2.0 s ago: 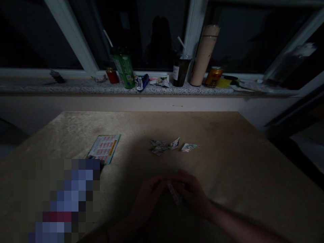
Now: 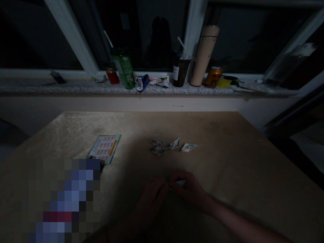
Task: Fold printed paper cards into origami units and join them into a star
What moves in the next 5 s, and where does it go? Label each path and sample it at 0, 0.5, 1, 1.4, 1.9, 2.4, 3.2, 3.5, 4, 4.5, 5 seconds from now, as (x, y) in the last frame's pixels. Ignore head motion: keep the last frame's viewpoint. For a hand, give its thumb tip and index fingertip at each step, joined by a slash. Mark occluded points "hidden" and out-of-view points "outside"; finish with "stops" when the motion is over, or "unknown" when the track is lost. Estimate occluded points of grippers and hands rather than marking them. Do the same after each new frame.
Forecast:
folded printed paper card: (179, 184) (179, 184) (178, 186) (175, 178) (168, 173) (169, 176) (167, 176) (167, 177) (171, 177) (171, 179) (171, 180)
left hand: (166, 185)/(169, 191) (165, 186)/(169, 191) (169, 188)/(170, 196) (161, 179)/(163, 181) (154, 174)/(157, 181) (156, 175)/(155, 176) (168, 183)/(169, 170) (167, 181)/(166, 168) (170, 186)/(173, 173) (173, 189)/(173, 172) (167, 179)/(171, 169)
right hand: (170, 184)/(171, 187) (169, 183)/(172, 187) (170, 183)/(172, 188) (182, 168)/(176, 168) (178, 173)/(176, 171) (173, 184)/(172, 176) (171, 185)/(170, 174) (167, 189)/(165, 172) (172, 186)/(172, 174) (170, 187)/(169, 174) (174, 182)/(171, 171)

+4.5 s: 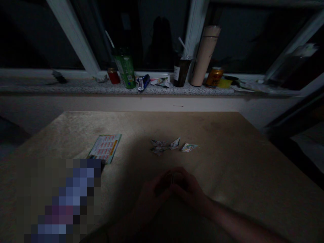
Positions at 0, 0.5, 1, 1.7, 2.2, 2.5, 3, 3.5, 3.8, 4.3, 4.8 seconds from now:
folded printed paper card: (172, 179) (171, 180) (168, 179) (164, 177) (166, 177) (168, 178) (170, 185) (172, 189) (172, 189) (171, 190) (170, 187)
left hand: (173, 188)/(174, 172) (167, 179)/(171, 169) (164, 174)/(169, 172) (157, 172)/(160, 177) (167, 176)/(168, 173) (168, 181)/(170, 176) (175, 188)/(175, 192) (168, 181)/(172, 191) (168, 180)/(171, 191) (174, 190)/(172, 209) (173, 187)/(174, 205)
right hand: (170, 187)/(169, 174) (174, 182)/(171, 171) (178, 184)/(170, 170) (174, 184)/(164, 177) (176, 188)/(164, 184) (182, 173)/(177, 161) (171, 177)/(165, 181) (171, 176)/(171, 185) (172, 176)/(172, 185) (171, 179)/(173, 189) (171, 179)/(172, 191)

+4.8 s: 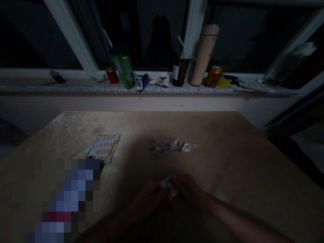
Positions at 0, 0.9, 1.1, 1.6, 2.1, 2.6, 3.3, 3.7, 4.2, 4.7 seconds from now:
left hand: (173, 187)/(174, 205) (172, 187)/(172, 207) (165, 181)/(168, 191) (163, 182)/(166, 191) (162, 181)/(166, 183) (161, 181)/(165, 187) (165, 184)/(166, 180) (164, 183)/(165, 185) (172, 192)/(172, 197) (170, 190)/(171, 196)
right hand: (171, 179)/(172, 192) (170, 180)/(172, 194) (169, 183)/(174, 195) (166, 200)/(169, 199) (167, 192)/(170, 201) (167, 206)/(173, 206) (167, 200)/(168, 206) (170, 186)/(176, 200) (173, 179)/(173, 192) (172, 180)/(174, 192)

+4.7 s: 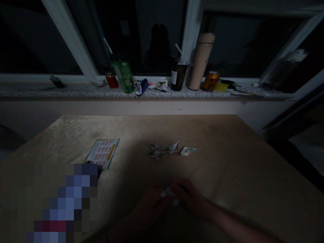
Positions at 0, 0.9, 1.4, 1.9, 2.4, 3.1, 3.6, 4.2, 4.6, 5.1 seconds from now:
folded printed paper card: (171, 195) (168, 188) (167, 187) (166, 192) (166, 190) (167, 193) (167, 194) (168, 197) stops
left hand: (170, 196)/(171, 202) (159, 183)/(164, 186) (160, 181)/(163, 184) (158, 182)/(160, 183) (158, 184)/(161, 184) (168, 191)/(168, 194) (167, 188)/(165, 197) (170, 192)/(166, 200) (169, 188)/(164, 202) (166, 187)/(165, 198)
right hand: (172, 185)/(174, 198) (176, 183)/(170, 180) (173, 193)/(167, 186) (170, 202)/(164, 188) (171, 195)/(170, 189) (171, 189)/(170, 185) (171, 188)/(170, 187) (170, 188)/(168, 190) (170, 187)/(169, 191) (169, 190)/(170, 201)

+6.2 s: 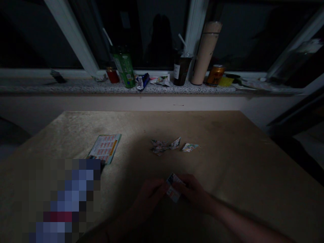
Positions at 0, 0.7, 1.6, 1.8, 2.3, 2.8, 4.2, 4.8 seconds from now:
left hand: (167, 183)/(166, 195) (169, 186)/(165, 198) (169, 183)/(168, 194) (168, 180)/(165, 195) (170, 183)/(168, 193) (169, 184)/(169, 192) (171, 185)/(169, 198) (166, 179)/(168, 188)
right hand: (173, 183)/(172, 192) (172, 186)/(175, 200) (174, 182)/(177, 200) (173, 181)/(178, 196) (173, 182)/(177, 196) (173, 182)/(176, 199) (174, 180)/(173, 190) (175, 181)/(171, 183)

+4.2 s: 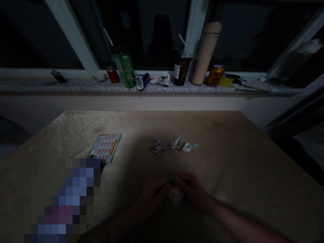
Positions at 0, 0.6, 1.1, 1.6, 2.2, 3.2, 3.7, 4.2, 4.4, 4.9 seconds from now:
folded printed paper card: (176, 191) (174, 185) (182, 169) (167, 180) (170, 185) (166, 183) (168, 182) (168, 182) (167, 182) (165, 178)
left hand: (171, 184)/(169, 197) (165, 178)/(168, 188) (166, 179)/(166, 185) (169, 187)/(170, 178) (167, 179)/(169, 183) (166, 176)/(166, 180) (167, 179)/(167, 188) (165, 182)/(168, 178) (170, 188)/(171, 173) (167, 179)/(173, 178)
right hand: (173, 179)/(173, 190) (174, 180)/(171, 182) (183, 173)/(178, 167) (173, 192)/(166, 178) (178, 179)/(175, 166) (172, 194)/(167, 188) (172, 189)/(168, 179) (173, 190)/(168, 191) (173, 188)/(170, 191) (176, 184)/(174, 185)

